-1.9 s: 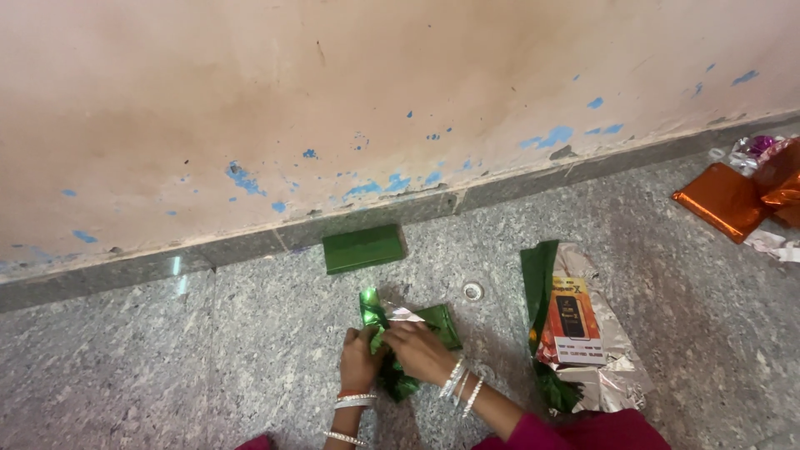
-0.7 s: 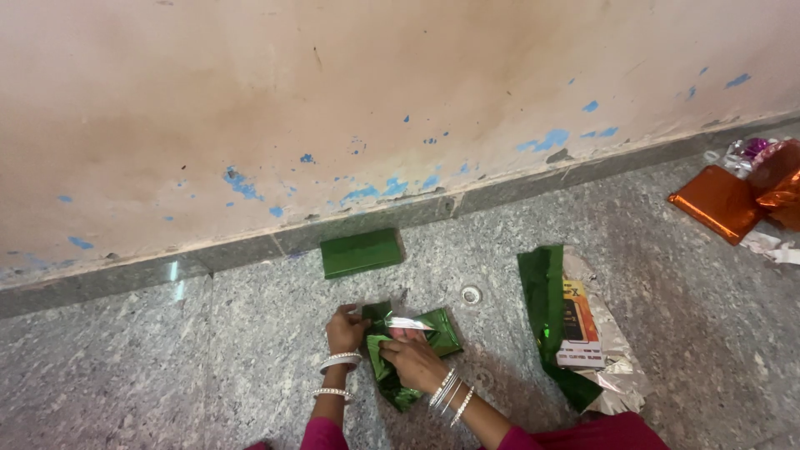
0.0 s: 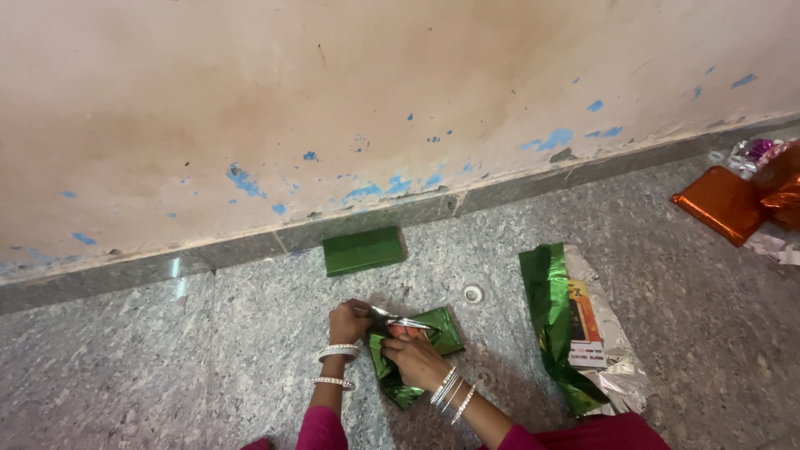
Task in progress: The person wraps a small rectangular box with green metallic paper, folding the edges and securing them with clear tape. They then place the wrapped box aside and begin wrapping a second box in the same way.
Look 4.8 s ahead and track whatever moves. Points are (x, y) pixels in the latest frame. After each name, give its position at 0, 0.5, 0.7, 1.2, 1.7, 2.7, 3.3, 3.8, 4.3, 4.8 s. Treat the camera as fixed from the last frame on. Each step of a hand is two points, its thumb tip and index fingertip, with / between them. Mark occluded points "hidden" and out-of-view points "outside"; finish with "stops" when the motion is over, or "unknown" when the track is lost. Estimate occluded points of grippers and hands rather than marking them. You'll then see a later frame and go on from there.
left hand: (369, 319)/(366, 308) (377, 319)/(376, 315) (379, 319)/(374, 315) (374, 329)/(370, 317) (377, 326)/(378, 323) (375, 350)/(379, 343) (373, 364)/(380, 347) (368, 369)/(379, 350) (367, 378)/(377, 352) (390, 396)/(376, 352)
right hand: (406, 363)/(384, 353) (406, 365)/(383, 353) (407, 364)/(383, 354) (406, 364)/(384, 352) (406, 365)/(386, 353) (409, 374)/(391, 363) (424, 349)/(407, 348) (455, 338)/(436, 325) (440, 351)/(420, 337) (416, 387)/(389, 375)

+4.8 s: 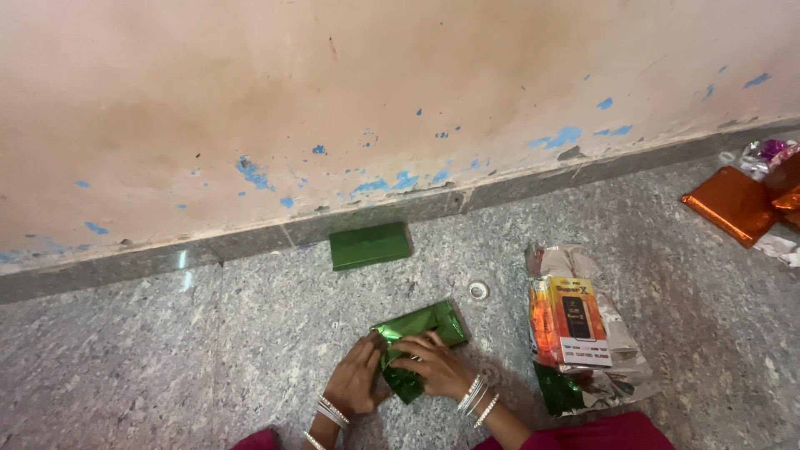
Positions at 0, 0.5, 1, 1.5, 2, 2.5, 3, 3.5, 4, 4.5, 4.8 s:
left hand: (395, 388)/(381, 345) (402, 391)/(381, 340) (388, 373)/(387, 352) (386, 368)/(386, 350) (386, 366)/(377, 357) (381, 359)/(380, 346) (380, 358)/(379, 338) (381, 350)/(379, 334) stops
right hand: (421, 379)/(394, 367) (398, 373)/(403, 364) (396, 371)/(406, 361) (404, 365)/(398, 335) (401, 361)/(403, 347) (401, 353)/(399, 341) (397, 344)/(397, 334) (394, 343)/(398, 328) (404, 335)/(408, 324) (431, 332)/(428, 314) (443, 327)/(436, 313)

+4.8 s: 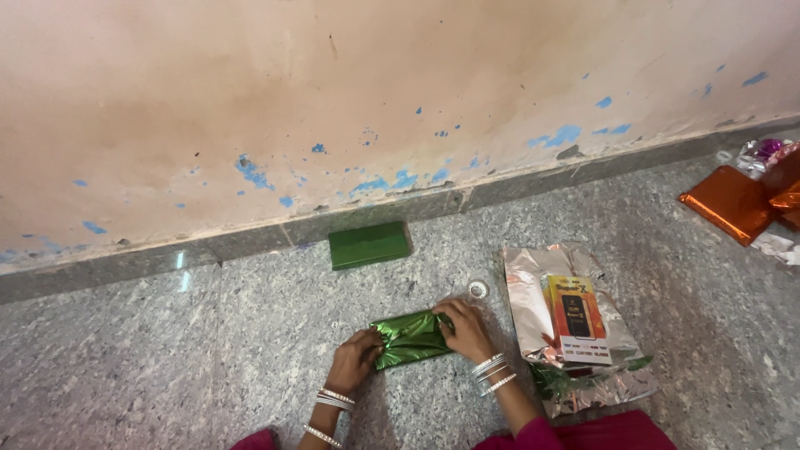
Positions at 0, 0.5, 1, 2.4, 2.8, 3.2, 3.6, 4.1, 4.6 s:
piece of clear tape: hidden hidden hidden hidden hidden hidden (451, 207) (443, 224) (410, 309)
left hand: (380, 349)/(380, 342) (380, 349)/(382, 336) (380, 345)/(382, 335) (377, 337)/(377, 328) (381, 339)/(379, 328) (380, 338)/(378, 330) (379, 339)/(377, 331) (377, 338)/(375, 325) (375, 340)/(373, 325)
right hand: (443, 326)/(436, 312) (444, 325)/(444, 313) (444, 323)/(445, 311) (433, 220)/(443, 205) (434, 214)/(438, 198) (442, 213)/(441, 204) (448, 213)/(450, 206) (445, 230)/(441, 224) (416, 310)/(411, 309)

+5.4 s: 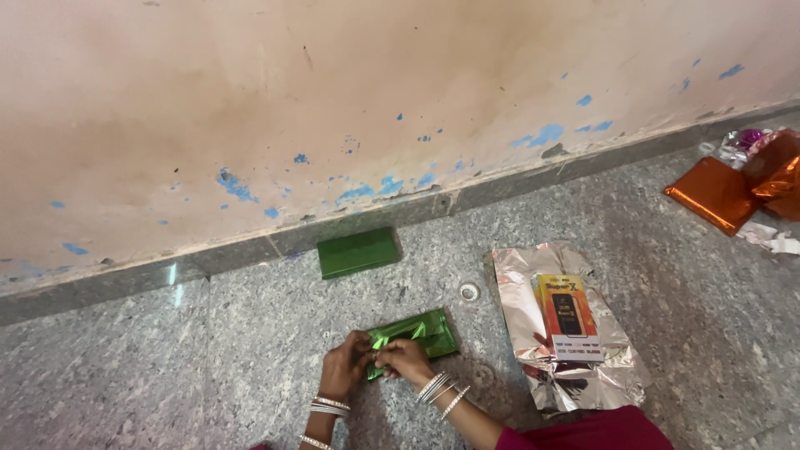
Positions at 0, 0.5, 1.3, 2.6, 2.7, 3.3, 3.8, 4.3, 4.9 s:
box wrapped in green metallic paper: (410, 344) (410, 344) (411, 343) (407, 342) (407, 341) (405, 341) (403, 337) (401, 327) (398, 320)
left hand: (372, 352)/(364, 336) (371, 355)/(375, 343) (371, 358)/(378, 348) (356, 387)/(355, 337) (356, 389)/(352, 336) (359, 379)/(345, 336) (356, 366)/(349, 345) stops
right hand: (381, 356)/(381, 355) (381, 356)/(383, 356) (383, 361)/(387, 357) (462, 359)/(456, 332) (461, 366)/(456, 335) (452, 353)/(446, 323) (452, 330)/(454, 318) (457, 331)/(450, 316) (459, 330)/(453, 310)

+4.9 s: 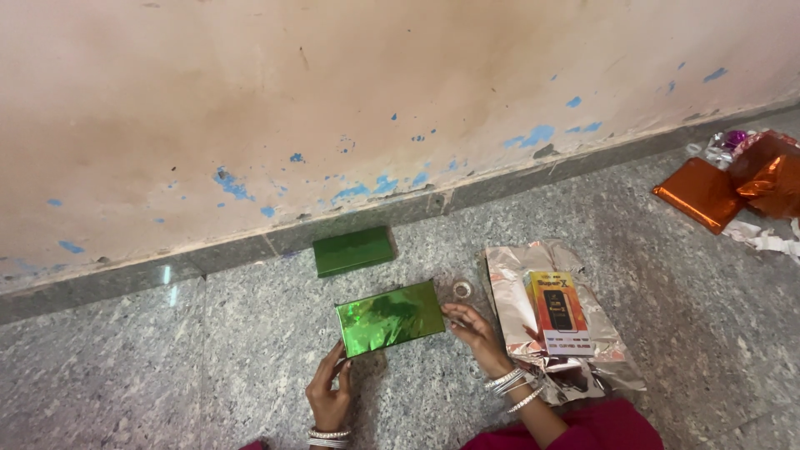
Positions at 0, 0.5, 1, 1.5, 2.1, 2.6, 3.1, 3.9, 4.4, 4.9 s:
box wrapped in green metallic paper: (390, 319) (391, 314) (391, 314) (391, 314) (390, 315) (390, 318) (400, 323) (363, 269) (353, 249) (349, 247)
left hand: (348, 363)/(341, 342) (343, 369)/(341, 340) (346, 370)/(341, 343) (344, 371)/(340, 341) (343, 374)/(340, 344) (346, 379)/(341, 348) (354, 371)/(325, 337) (362, 375)/(340, 349) stops
right hand: (450, 328)/(444, 308) (450, 330)/(448, 310) (452, 328)/(451, 309) (453, 328)/(451, 309) (453, 328)/(452, 308) (446, 331)/(447, 309) (452, 325)/(452, 312) (405, 277)/(402, 270) (384, 262)/(392, 246) (376, 254)/(386, 242)

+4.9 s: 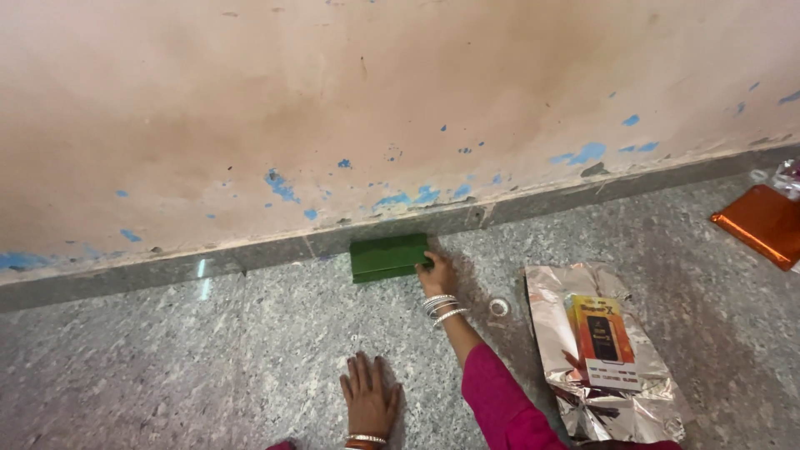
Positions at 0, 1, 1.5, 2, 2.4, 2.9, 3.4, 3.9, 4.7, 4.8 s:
orange and yellow Super X box: (602, 341) (602, 341) (602, 343) (605, 342) (599, 336) (599, 337) (603, 329) (506, 316) (426, 381) (427, 381)
green and silver wrapping sheet: (598, 350) (598, 350) (597, 349) (599, 349) (600, 345) (595, 347) (573, 331) (521, 285) (447, 354) (443, 357)
left hand: (398, 384)/(376, 353) (397, 384)/(374, 356) (396, 384)/(374, 356) (397, 384)/(375, 356) (397, 383)/(376, 354) (397, 382)/(376, 355) (397, 382)/(376, 355) (399, 382)/(377, 355) (349, 377)/(340, 347) (348, 370)/(340, 348)
right hand: (416, 265)/(426, 254) (426, 296)/(445, 273) (524, 334)/(564, 303) (541, 329)/(588, 305) (549, 326)/(599, 307) (563, 335)/(611, 313) (573, 331)/(618, 309) (485, 344)/(511, 286) (442, 421)/(415, 365) (439, 427)/(419, 367)

